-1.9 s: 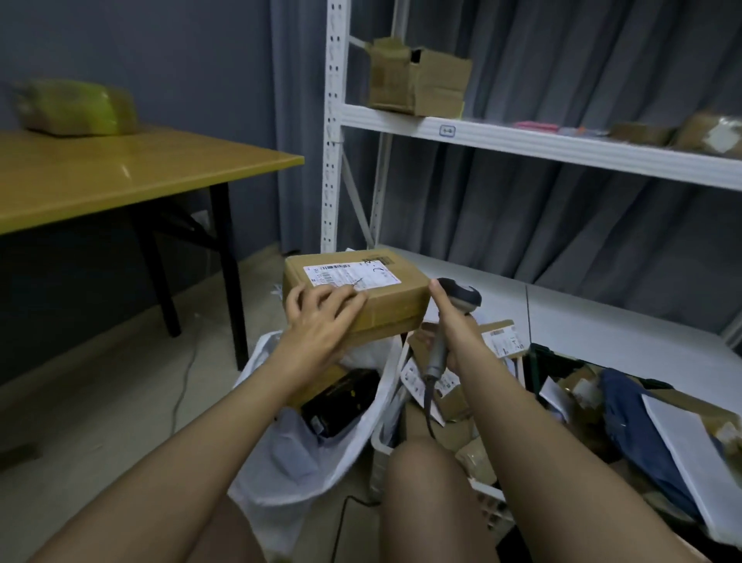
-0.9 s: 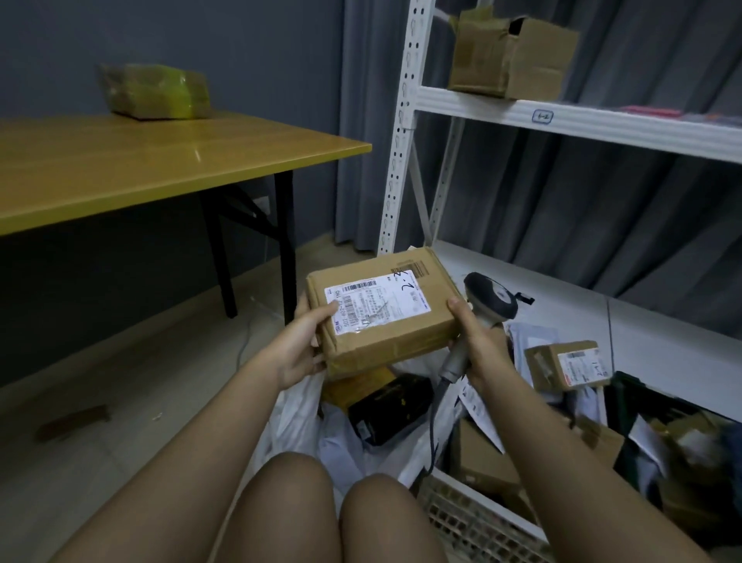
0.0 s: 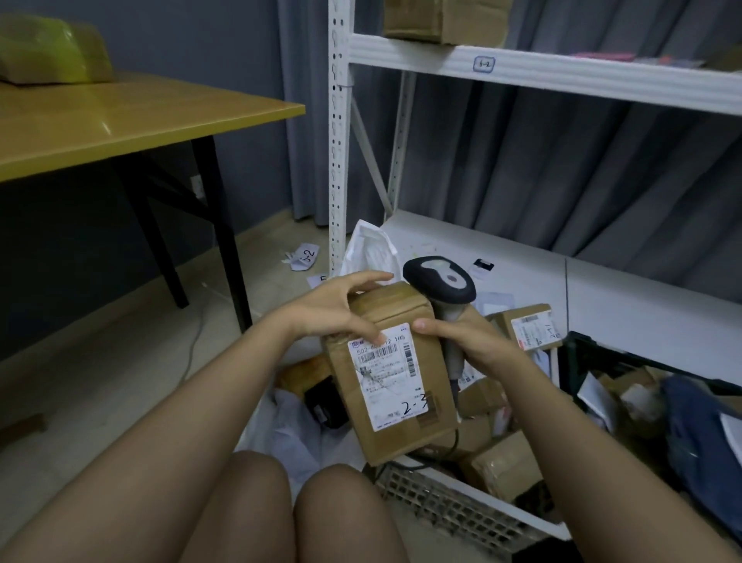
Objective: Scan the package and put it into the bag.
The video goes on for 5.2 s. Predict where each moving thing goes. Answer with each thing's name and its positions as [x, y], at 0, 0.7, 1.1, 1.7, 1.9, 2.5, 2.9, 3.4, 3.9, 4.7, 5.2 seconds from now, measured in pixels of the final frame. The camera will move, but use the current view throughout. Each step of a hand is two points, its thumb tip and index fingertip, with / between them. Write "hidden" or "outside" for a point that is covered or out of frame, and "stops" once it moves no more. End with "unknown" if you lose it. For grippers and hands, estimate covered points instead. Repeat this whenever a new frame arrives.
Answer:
handheld barcode scanner: [443, 295] [488, 313] [468, 335] [470, 332] [441, 337] [408, 335] [430, 327] [427, 349] [531, 406] [494, 359] [544, 335]
wide cardboard box with white label: [388, 374] [382, 321] [377, 308] [356, 311] [327, 308] [319, 312] [291, 318] [283, 358] stops
long cardboard box: [475, 385] [475, 385] [475, 385] [475, 385] [475, 385] [475, 385] [475, 385] [475, 385] [475, 385] [455, 355] [494, 307]
large white woven sack: [313, 406] [313, 406] [313, 406] [313, 406] [313, 406] [306, 363] [282, 353] [274, 361] [282, 352] stops
left hand: [388, 340]/[397, 273] [386, 334]/[349, 293] [379, 322]/[342, 284] [350, 328]/[313, 285] [315, 329]/[279, 283] [287, 341]/[276, 288] [299, 325]/[284, 291] [356, 337]/[353, 315] [441, 348]/[439, 330] [466, 379]/[459, 378] [492, 329]/[480, 301]
right hand: [410, 326]/[404, 302] [463, 318]/[470, 311] [439, 349]/[456, 369] [439, 342]/[453, 359] [413, 355]/[422, 352] [389, 357]/[405, 344] [402, 340]/[418, 330] [399, 359]/[414, 354] [503, 402]/[510, 404] [473, 373]/[489, 361] [518, 336]/[526, 327]

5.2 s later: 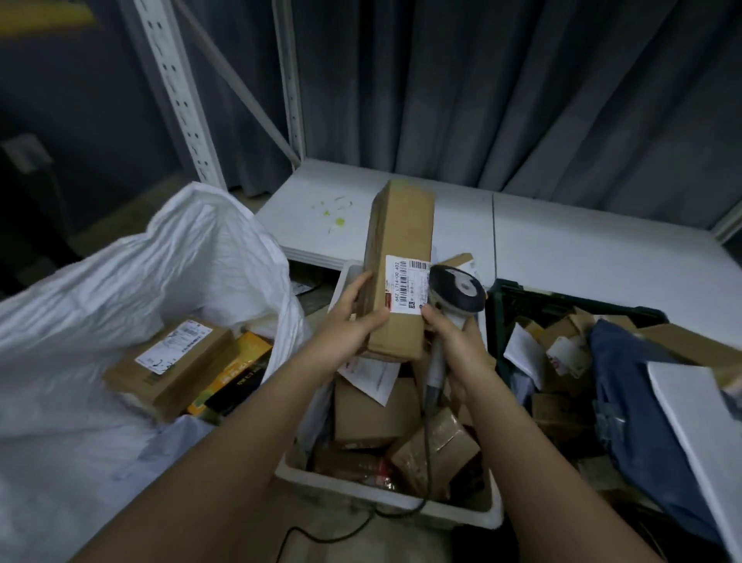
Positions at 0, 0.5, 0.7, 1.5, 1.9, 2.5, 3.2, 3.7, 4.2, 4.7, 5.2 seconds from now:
handheld barcode scanner: [454, 302] [271, 321] [197, 373] [130, 371] [288, 348] [443, 369] [436, 361] [460, 291] [272, 247] [5, 357] [29, 363]
long cardboard box: [398, 272] [217, 285] [177, 284] [172, 265] [186, 330] [223, 366] stops
flat white envelope: [371, 376] [371, 376] [371, 376] [371, 376] [371, 376] [366, 353] [380, 359] [357, 336] [186, 333] [103, 282] [137, 270]
left hand: [387, 307]/[373, 270] [114, 336]/[137, 267] [30, 354]/[57, 273] outside/[12, 261] [130, 368]/[101, 314] [368, 352]/[356, 336] [355, 357]/[357, 344] [280, 291]/[306, 287] outside outside outside
right hand: [423, 308]/[434, 294] [258, 389]/[271, 342] [204, 450]/[219, 408] [151, 440]/[131, 425] [263, 384]/[286, 358] [417, 381]/[426, 382] [417, 376]/[426, 384] [404, 313]/[443, 294] [199, 283]/[263, 259] outside/[8, 435] [2, 432]/[28, 467]

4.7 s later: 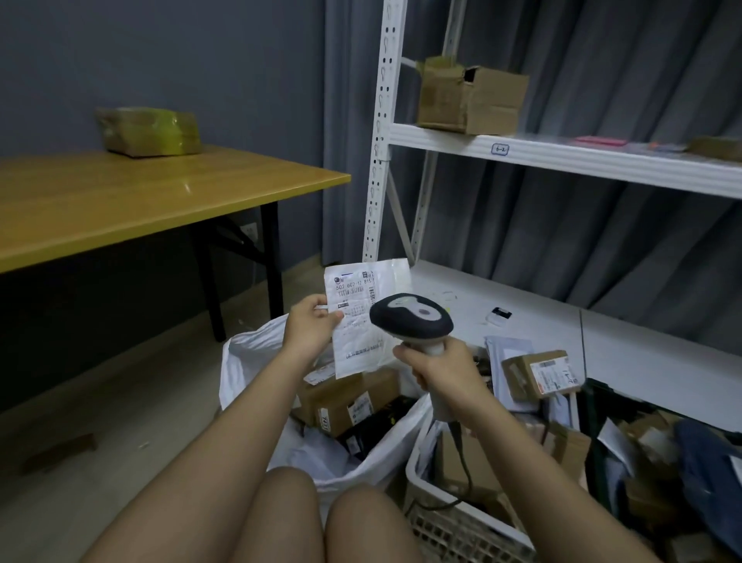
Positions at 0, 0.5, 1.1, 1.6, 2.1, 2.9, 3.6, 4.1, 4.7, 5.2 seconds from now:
handheld barcode scanner: [415, 329] [427, 331] [514, 403] [599, 490] [595, 490] [545, 379] [489, 355] [514, 339] [471, 387] [479, 401]
flat white envelope: [366, 316] [376, 314] [363, 422] [366, 428] stops
small cardboard box with yellow-marked label: [526, 505] [526, 505] [526, 505] [539, 498] [527, 490] [475, 371] [414, 349] [439, 376] [396, 368] [397, 364]
left hand: [339, 312]/[341, 305] [344, 310]/[344, 302] [383, 376]/[366, 353] [531, 482]/[525, 467] [534, 504]/[520, 454] [455, 377]/[454, 375] [411, 345]/[368, 318] [415, 381]/[398, 375] [391, 384]/[382, 379] [397, 385]/[376, 369]
right hand: [397, 351]/[408, 357] [405, 356]/[423, 367] [493, 412]/[503, 425] [583, 494]/[589, 500] [577, 492]/[583, 496] [508, 370]/[521, 371] [459, 358]/[473, 350] [474, 350]/[487, 353] [458, 405]/[463, 409] [459, 428]/[472, 434]

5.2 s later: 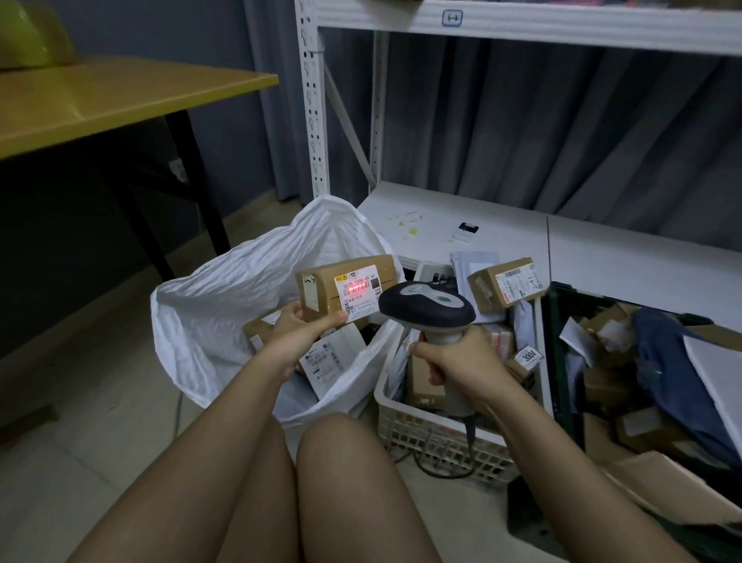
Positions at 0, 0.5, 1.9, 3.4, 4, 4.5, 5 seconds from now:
handheld barcode scanner: [431, 318] [411, 303] [584, 369] [463, 290] [428, 325] [423, 339] [424, 321]
small cardboard box with yellow-marked label: [347, 290] [310, 294] hidden [348, 389] stops
slim small cardboard box: [523, 362] [523, 362] [515, 372] [386, 304] [342, 297] [334, 299] [300, 308]
left hand: [346, 313]/[325, 300] [315, 308]/[287, 306] [534, 377]/[512, 354] [373, 295]/[348, 295] [331, 317]/[308, 310] [325, 309]/[298, 301] [301, 313]/[273, 310]
right hand: [413, 349]/[425, 353] [389, 328]/[399, 332] [558, 378]/[562, 381] [424, 305]/[440, 286] [415, 346]/[424, 348] [411, 363]/[429, 367] [404, 336]/[417, 345]

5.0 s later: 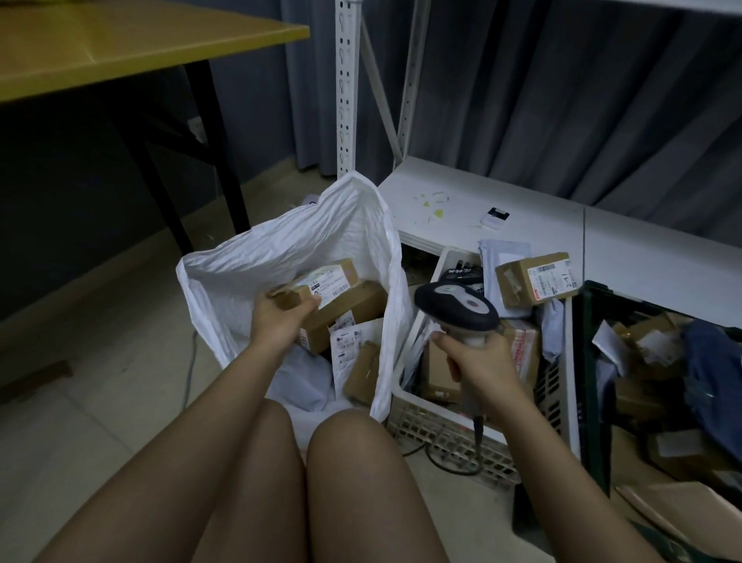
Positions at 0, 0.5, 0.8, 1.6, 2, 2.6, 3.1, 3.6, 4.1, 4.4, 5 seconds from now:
handheld barcode scanner: [458, 319] [518, 347] [562, 363] [554, 354] [558, 361] [573, 339] [544, 333] [488, 310] [439, 330] [441, 334] [450, 310]
flat cardboard box with yellow-marked label: [441, 374] [441, 374] [441, 374] [466, 359] [473, 378] [485, 331] [448, 301] [382, 270] [337, 268] [339, 269] [298, 284]
left hand: [321, 296]/[291, 290] [391, 307]/[385, 286] [494, 341]/[483, 324] [476, 349]/[454, 324] [499, 365]/[471, 341] [505, 365]/[505, 299] [434, 294]/[400, 250] [346, 282]/[344, 271] [323, 276]/[305, 253] [326, 277]/[307, 250] [300, 289]/[275, 275]
right hand: [434, 333]/[448, 344] [494, 357]/[506, 372] [540, 368]/[549, 377] [532, 358]/[537, 364] [536, 366]/[541, 372] [550, 315]/[542, 325] [498, 318]/[503, 313] [452, 315]/[464, 298] [423, 362]/[431, 359] [432, 360]/[441, 359] [427, 329]/[438, 333]

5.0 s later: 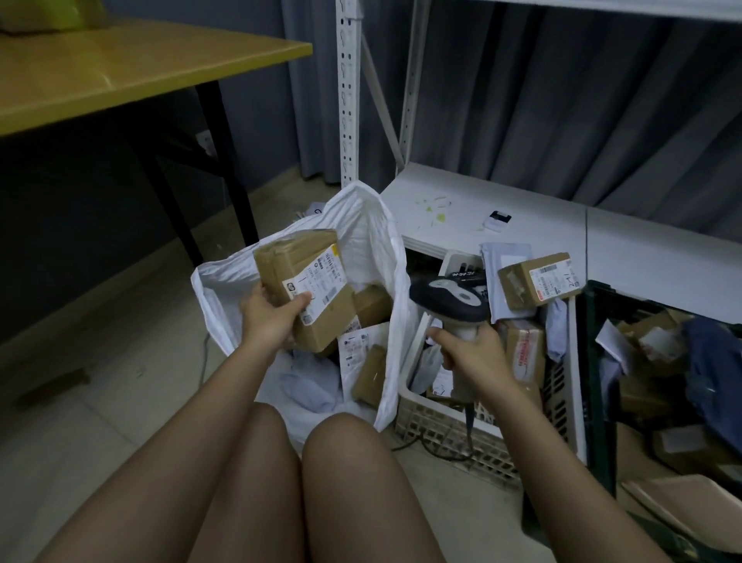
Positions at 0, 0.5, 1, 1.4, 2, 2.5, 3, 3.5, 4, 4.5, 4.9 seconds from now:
handheld barcode scanner: [452, 311] [480, 333] [575, 377] [549, 369] [548, 353] [568, 310] [548, 241] [451, 274] [452, 293] [448, 293] [459, 307]
flat cardboard box with yellow-marked label: [306, 289] [359, 332] [355, 363] stops
white plastic mailer: [427, 367] [427, 367] [434, 358] [439, 352] [496, 374] [464, 381] [436, 315] [367, 257] [347, 241] [345, 241] [309, 275]
left hand: [308, 294]/[284, 281] [352, 305]/[349, 287] [477, 331]/[466, 315] [442, 361]/[440, 364] [502, 377]/[503, 381] [421, 304]/[408, 286] [418, 253]/[417, 259] [337, 228]/[326, 232] [318, 228]/[317, 224] [311, 225]/[309, 223] [292, 257]/[291, 257]
right hand: [431, 329]/[441, 333] [461, 346]/[469, 351] [552, 385]/[558, 391] [531, 378]/[536, 380] [512, 367]/[527, 359] [523, 364]/[512, 317] [505, 266]/[515, 252] [432, 293]/[442, 297] [422, 317]/[436, 334] [419, 318]/[434, 333] [436, 320]/[444, 332]

